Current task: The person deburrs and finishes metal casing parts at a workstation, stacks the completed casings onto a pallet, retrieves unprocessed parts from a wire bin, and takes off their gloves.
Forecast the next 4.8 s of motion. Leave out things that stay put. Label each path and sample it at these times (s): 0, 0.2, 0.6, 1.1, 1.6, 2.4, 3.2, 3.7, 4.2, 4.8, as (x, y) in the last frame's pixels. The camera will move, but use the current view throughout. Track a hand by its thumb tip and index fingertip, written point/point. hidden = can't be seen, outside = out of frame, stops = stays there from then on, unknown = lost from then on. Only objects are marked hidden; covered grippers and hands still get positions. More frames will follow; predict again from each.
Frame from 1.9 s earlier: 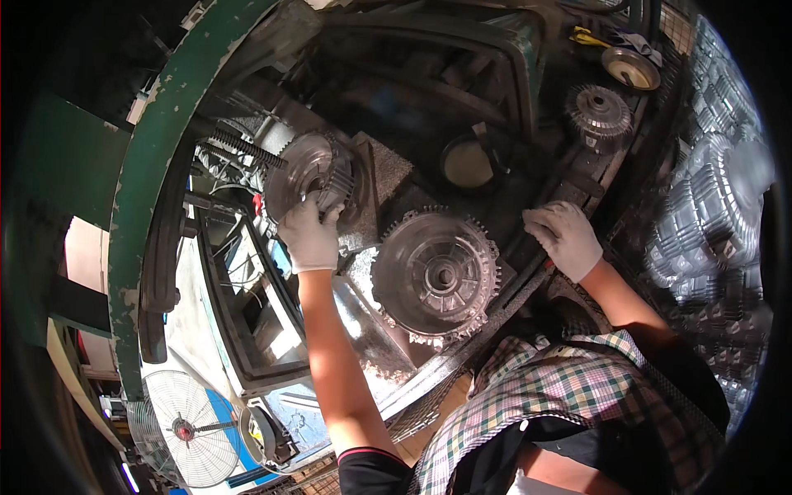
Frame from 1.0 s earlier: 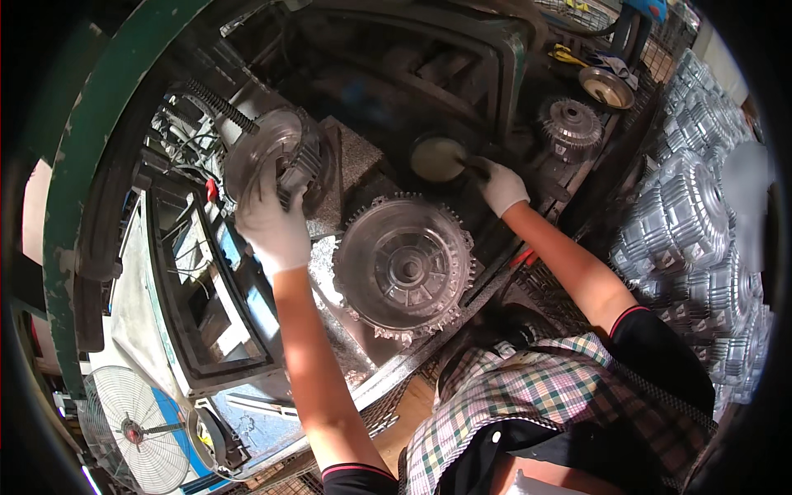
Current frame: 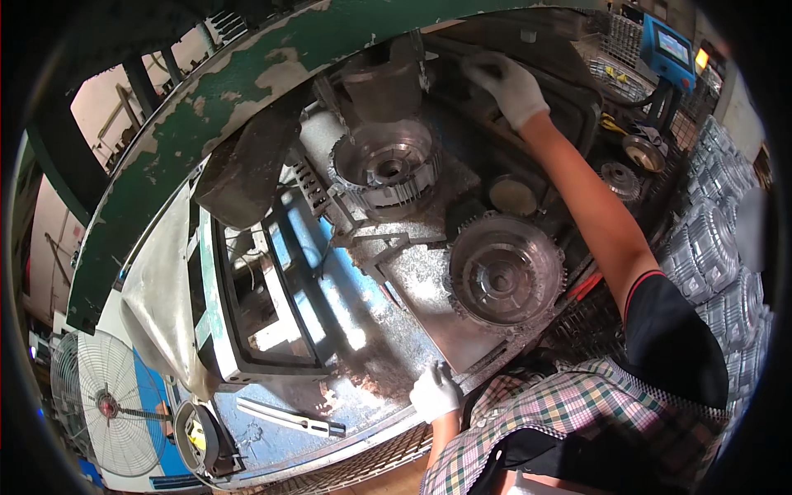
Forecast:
finned round metal casing: (505, 272) (505, 272) (505, 272) (505, 272) (505, 272) (491, 273) (584, 295) hidden hidden hidden
small dark-handled brush: (450, 74) (467, 84) (379, 112) (361, 127) (442, 119) (534, 196) hidden hidden hidden hidden
left hand: (440, 368)/(435, 366) (445, 366)/(440, 366) (449, 367)/(446, 370) (447, 367)/(444, 366) (437, 371)/(433, 367) (478, 347)/(480, 320) (634, 318)/(614, 293) (678, 373)/(676, 363) (652, 380)/(651, 376) (700, 413)/(705, 392)
right hand: (465, 72)/(466, 64) (492, 87)/(491, 75) (422, 117)/(419, 98) (396, 156)/(395, 125) (490, 160)/(489, 130) (538, 244)/(542, 216) (589, 346)/(595, 327) unknown

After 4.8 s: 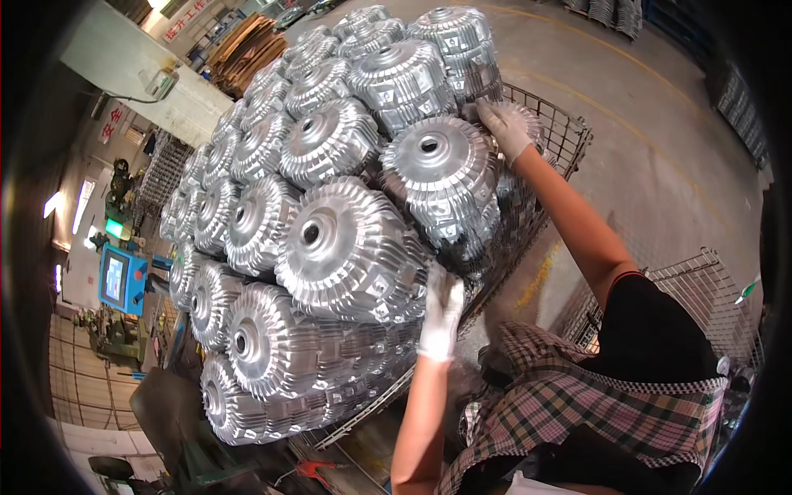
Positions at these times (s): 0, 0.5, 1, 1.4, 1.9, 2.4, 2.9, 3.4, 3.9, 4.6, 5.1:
finned round metal casing: hidden hidden hidden hidden hidden (637, 440) (637, 440) (638, 440) (631, 439) outside outside
left hand: (461, 287)/(435, 265) (470, 246)/(426, 236) (467, 248)/(424, 234) (460, 246)/(419, 237) (471, 300)/(463, 284) (456, 445)/(457, 438) (590, 431)/(594, 424) (633, 432)/(642, 424) (625, 432)/(636, 426) outside outside
right hand: (472, 105)/(466, 104) (465, 96)/(444, 120) (447, 102)/(433, 118) (451, 115)/(436, 132) (504, 85)/(488, 75) outside outside outside unknown

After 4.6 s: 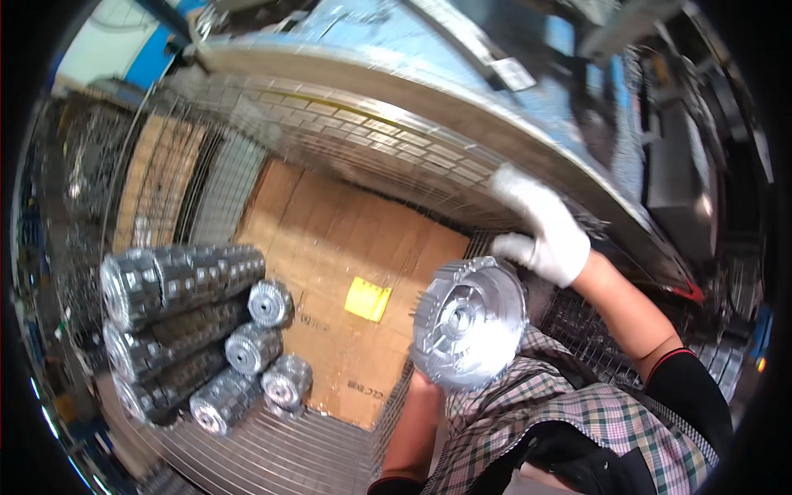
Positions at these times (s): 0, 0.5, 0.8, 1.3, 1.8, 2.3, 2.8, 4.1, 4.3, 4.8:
finned round metal casing: hidden (725, 99) (725, 99) (725, 99) (717, 79) (735, 205) (710, 209) (718, 188) stops
finned round metal casing: (468, 324) (673, 259) (678, 184) (700, 188) (689, 181) (701, 105) (710, 94) (708, 89) (709, 87) (715, 90)
small dark-handled brush: hidden hidden hidden hidden hidden hidden (737, 223) (737, 223) (713, 215) (711, 222)
left hand: (443, 315)/(457, 306) (643, 210)/(635, 197) (705, 267)/(710, 230) (689, 230)/(697, 220) (677, 219)/(686, 218) (698, 140)/(707, 133) (703, 106)/(709, 99) (715, 115)/(715, 100) (714, 116)/(715, 97) (720, 114)/(723, 101)
right hand: (495, 248)/(499, 182) (705, 245)/(688, 217) (690, 210)/(691, 192) (725, 141)/(737, 132) (721, 111)/(722, 97) (724, 244)/(729, 232) (702, 260)/(700, 245) (721, 238)/(727, 233) (696, 229)/(702, 217) (704, 222)/(704, 219)

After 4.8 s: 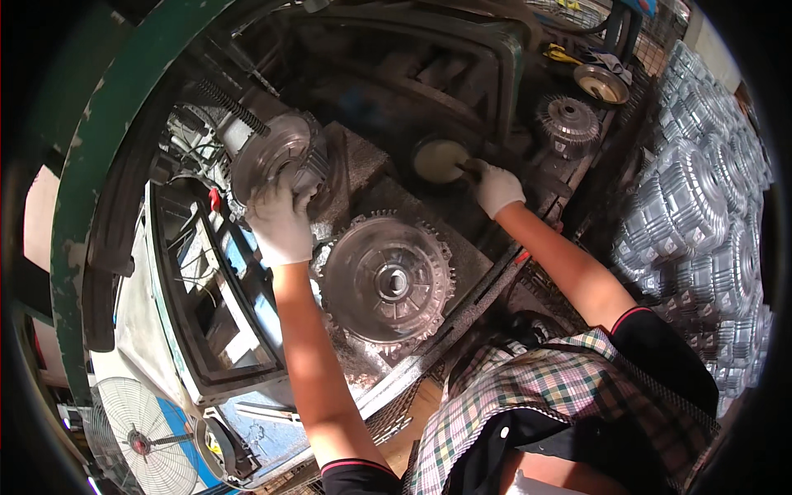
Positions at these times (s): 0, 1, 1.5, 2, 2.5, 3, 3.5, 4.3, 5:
finned round metal casing: (386, 278) (386, 278) (386, 278) (386, 278) (386, 278) (386, 278) (408, 283) (738, 383) hidden
small dark-handled brush: (468, 170) (317, 78) (230, 134) (209, 166) (272, 144) (464, 156) (465, 157) hidden hidden
left hand: (302, 187)/(283, 174) (393, 355)/(388, 349) (397, 353)/(392, 350) (394, 352)/(390, 351) (353, 358)/(338, 350) (390, 340)/(391, 323) (404, 352)/(380, 316) (694, 368)/(699, 337) (657, 364)/(655, 356)
right hand: (468, 176)/(466, 165) (329, 56)/(339, 38) (243, 135)/(253, 106) (225, 186)/(229, 156) (343, 159)/(339, 124) (468, 172)/(459, 150) (482, 300)/(486, 285) (717, 406)/(726, 400) unknown

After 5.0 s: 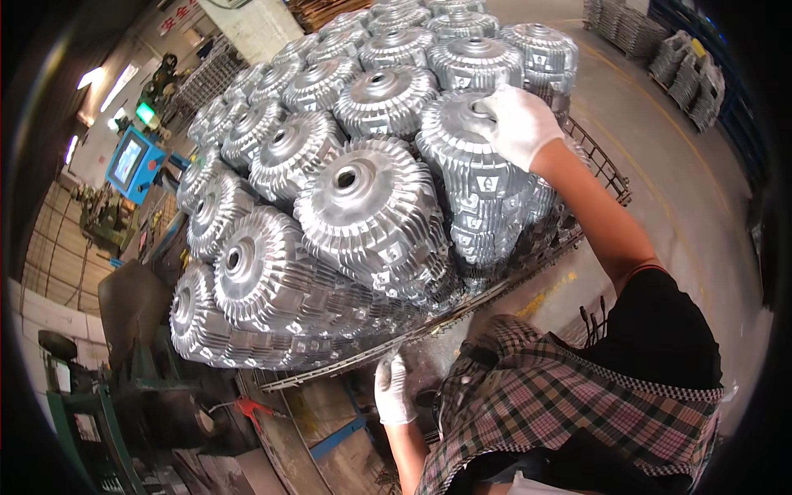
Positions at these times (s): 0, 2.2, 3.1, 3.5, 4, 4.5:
finned round metal casing: hidden (553, 489) outside outside outside outside
left hand: (398, 359)/(398, 349) (549, 483)/(561, 481) outside outside outside outside

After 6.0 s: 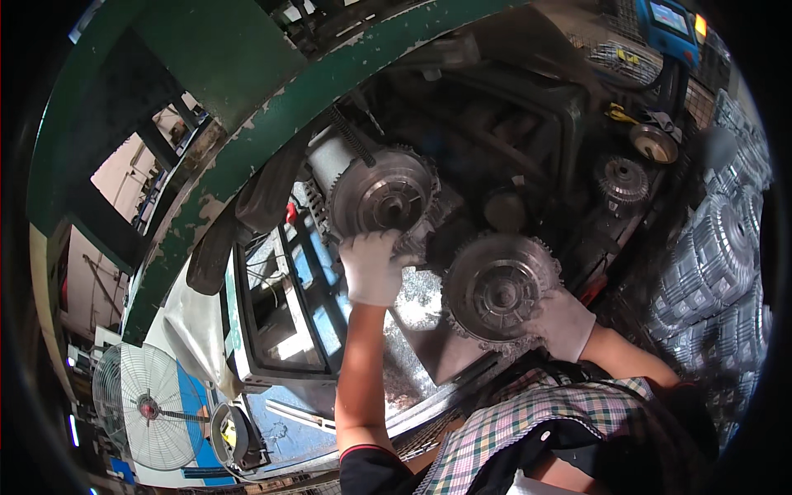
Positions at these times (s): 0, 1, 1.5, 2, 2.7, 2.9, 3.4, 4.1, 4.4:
finned round metal casing: (501, 288) (499, 286) (494, 287) (492, 287) (492, 286) (493, 290) (551, 324) hidden hidden
left hand: (417, 259)/(392, 237) (386, 230)/(370, 206) (391, 224)/(377, 203) (421, 259)/(397, 235) (495, 344)/(491, 323) (505, 346)/(498, 320) (473, 330)/(487, 306) (713, 389)/(716, 366) (705, 384)/(706, 375)
right hand: (542, 335)/(530, 330) (535, 334)/(525, 330) (522, 340)/(511, 331) (521, 339)/(517, 325) (539, 331)/(528, 302) (553, 325)/(561, 293) (565, 364)/(573, 347) unknown

